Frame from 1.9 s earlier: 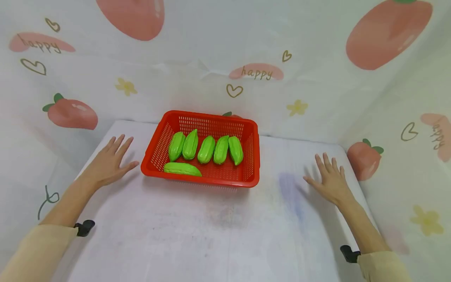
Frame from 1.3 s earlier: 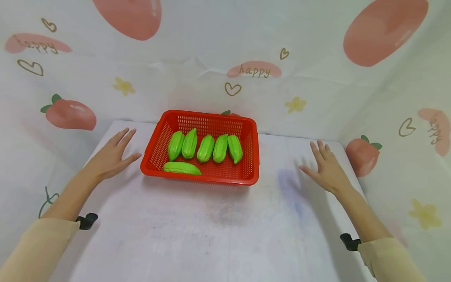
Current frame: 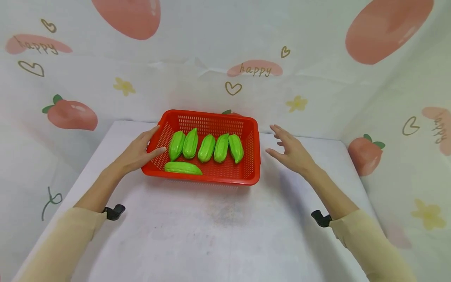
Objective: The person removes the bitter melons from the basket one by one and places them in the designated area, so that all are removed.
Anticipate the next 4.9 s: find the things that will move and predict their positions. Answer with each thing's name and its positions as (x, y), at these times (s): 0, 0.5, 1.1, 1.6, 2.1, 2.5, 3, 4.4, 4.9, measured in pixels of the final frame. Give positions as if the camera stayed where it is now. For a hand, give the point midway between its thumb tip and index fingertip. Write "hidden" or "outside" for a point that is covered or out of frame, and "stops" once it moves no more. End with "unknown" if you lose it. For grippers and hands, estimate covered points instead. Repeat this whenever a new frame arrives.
green bitter melon: (236, 148) (236, 148) (236, 148) (236, 148) (236, 148) (235, 148) (232, 148) (226, 143) (230, 135)
right hand: (267, 139) (253, 137) (239, 138) (232, 137) (227, 136) (226, 136) (225, 138) (222, 136) (225, 127)

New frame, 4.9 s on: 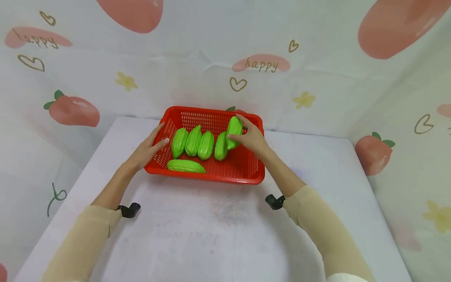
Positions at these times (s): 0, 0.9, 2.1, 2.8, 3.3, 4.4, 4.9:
green bitter melon: (234, 132) (259, 130) (281, 134) (287, 140) stops
right hand: (230, 124) (256, 121) (282, 127) (287, 134) (287, 137) (286, 136) (289, 135)

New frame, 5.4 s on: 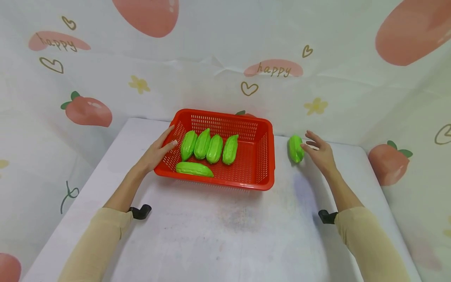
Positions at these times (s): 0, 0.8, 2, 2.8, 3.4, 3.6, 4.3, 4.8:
right hand: (304, 137) (298, 136) (269, 130) (246, 133) (237, 136) (235, 137) (231, 143) (227, 144)

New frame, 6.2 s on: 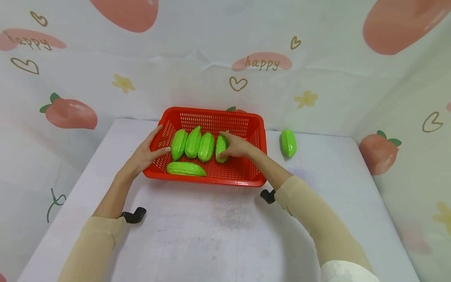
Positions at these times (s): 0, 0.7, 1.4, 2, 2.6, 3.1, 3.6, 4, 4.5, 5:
green bitter melon: (221, 148) (223, 143) (230, 135) (239, 130) (250, 128) (262, 127) (277, 128) (288, 130) (297, 132) (305, 135)
right hand: (216, 144) (217, 140) (226, 131) (234, 126) (246, 123) (259, 123) (276, 124) (287, 125) (297, 128) (306, 131)

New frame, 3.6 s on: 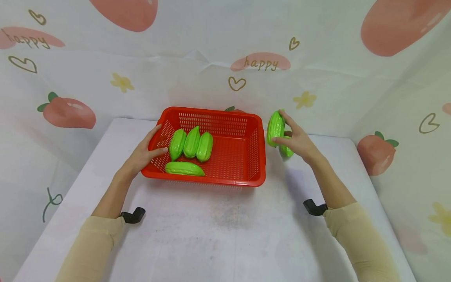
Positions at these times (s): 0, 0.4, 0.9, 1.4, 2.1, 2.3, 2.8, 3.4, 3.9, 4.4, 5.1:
green bitter melon: (276, 128) (286, 130) (295, 132) (302, 135) (304, 141) (304, 141) (301, 143) stops
right hand: (274, 124) (285, 125) (295, 129) (305, 132) (306, 138) (306, 140) (302, 142) (299, 144) (302, 144) (306, 140) (296, 136)

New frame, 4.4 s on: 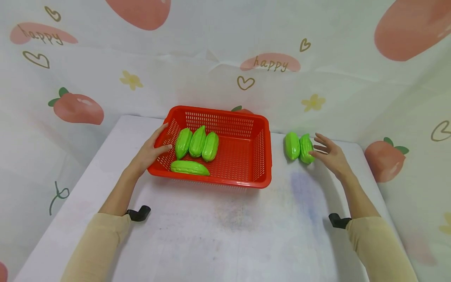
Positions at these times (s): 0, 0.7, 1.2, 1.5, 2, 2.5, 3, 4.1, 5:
right hand: (313, 143) (304, 139) (291, 138) (284, 136) (268, 136) (250, 135) (234, 136) (209, 140) (205, 144)

